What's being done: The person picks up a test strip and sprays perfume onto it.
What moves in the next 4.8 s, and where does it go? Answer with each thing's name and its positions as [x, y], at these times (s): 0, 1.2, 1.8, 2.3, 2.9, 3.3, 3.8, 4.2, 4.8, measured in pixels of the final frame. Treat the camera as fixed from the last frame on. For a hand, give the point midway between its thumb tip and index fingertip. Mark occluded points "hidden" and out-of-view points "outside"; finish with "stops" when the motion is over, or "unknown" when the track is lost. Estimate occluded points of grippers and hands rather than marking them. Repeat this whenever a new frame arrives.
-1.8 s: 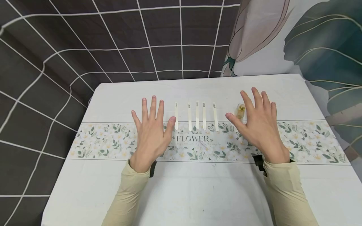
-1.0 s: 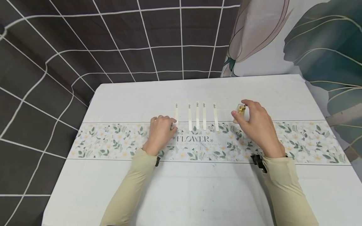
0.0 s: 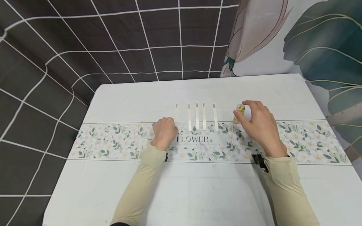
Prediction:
glass perfume bottle with gold sprayer: [240, 112] [238, 112] [252, 91] [245, 95] stops
white paper test strip: [176, 116] [176, 108] [173, 87] [185, 85] [196, 91] [202, 93] [206, 95] [202, 94] [202, 94]
left hand: [176, 129] [173, 115] [169, 103] [178, 107] [188, 113] [192, 117] [194, 118] [190, 117] unknown
right hand: [243, 107] [242, 109] [257, 81] [244, 80] [243, 82] stops

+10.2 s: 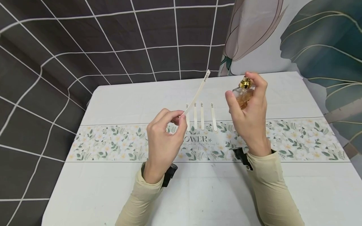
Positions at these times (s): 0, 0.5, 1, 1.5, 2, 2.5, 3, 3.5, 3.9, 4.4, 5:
glass perfume bottle with gold sprayer: [243, 94] [242, 94] [246, 89] [247, 94] [244, 98] [239, 104] [238, 106] stops
white paper test strip: [199, 92] [196, 93] [191, 87] [180, 94] [176, 105] [179, 113] [184, 114] [185, 114] [188, 109] stops
left hand: [186, 116] [186, 115] [180, 108] [181, 106] [179, 116] [179, 125] [182, 129] [182, 129] [183, 131] [193, 128] [190, 126]
right hand: [241, 81] [240, 81] [245, 79] [248, 84] [243, 92] [239, 98] [238, 100] [237, 100] stops

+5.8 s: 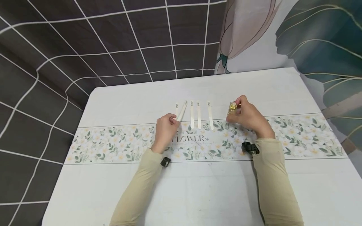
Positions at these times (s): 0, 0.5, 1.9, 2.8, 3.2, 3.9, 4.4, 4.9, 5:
glass perfume bottle with gold sprayer: [232, 111] [234, 91] [234, 86] [237, 85] stops
white paper test strip: [182, 112] [172, 88] [187, 86] stops
left hand: [180, 120] [169, 104] [182, 110] stops
right hand: [234, 112] [236, 85] [231, 74] [234, 72] stops

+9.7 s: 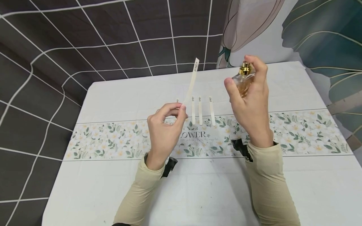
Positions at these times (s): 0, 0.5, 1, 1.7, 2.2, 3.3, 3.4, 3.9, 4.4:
glass perfume bottle with gold sprayer: [243, 81] [241, 82] [240, 87] [237, 100] [237, 101] [236, 100] [236, 100] [237, 101] [236, 104]
white paper test strip: [192, 81] [189, 76] [179, 78] [182, 97] [184, 105] [187, 111] [187, 111] [187, 111] [187, 106]
left hand: [186, 107] [182, 105] [179, 101] [185, 109] [187, 113] [187, 121] [187, 121] [188, 123] [197, 122]
right hand: [240, 65] [240, 67] [245, 75] [240, 90] [240, 92] [237, 90] [236, 91] [237, 93] [235, 96]

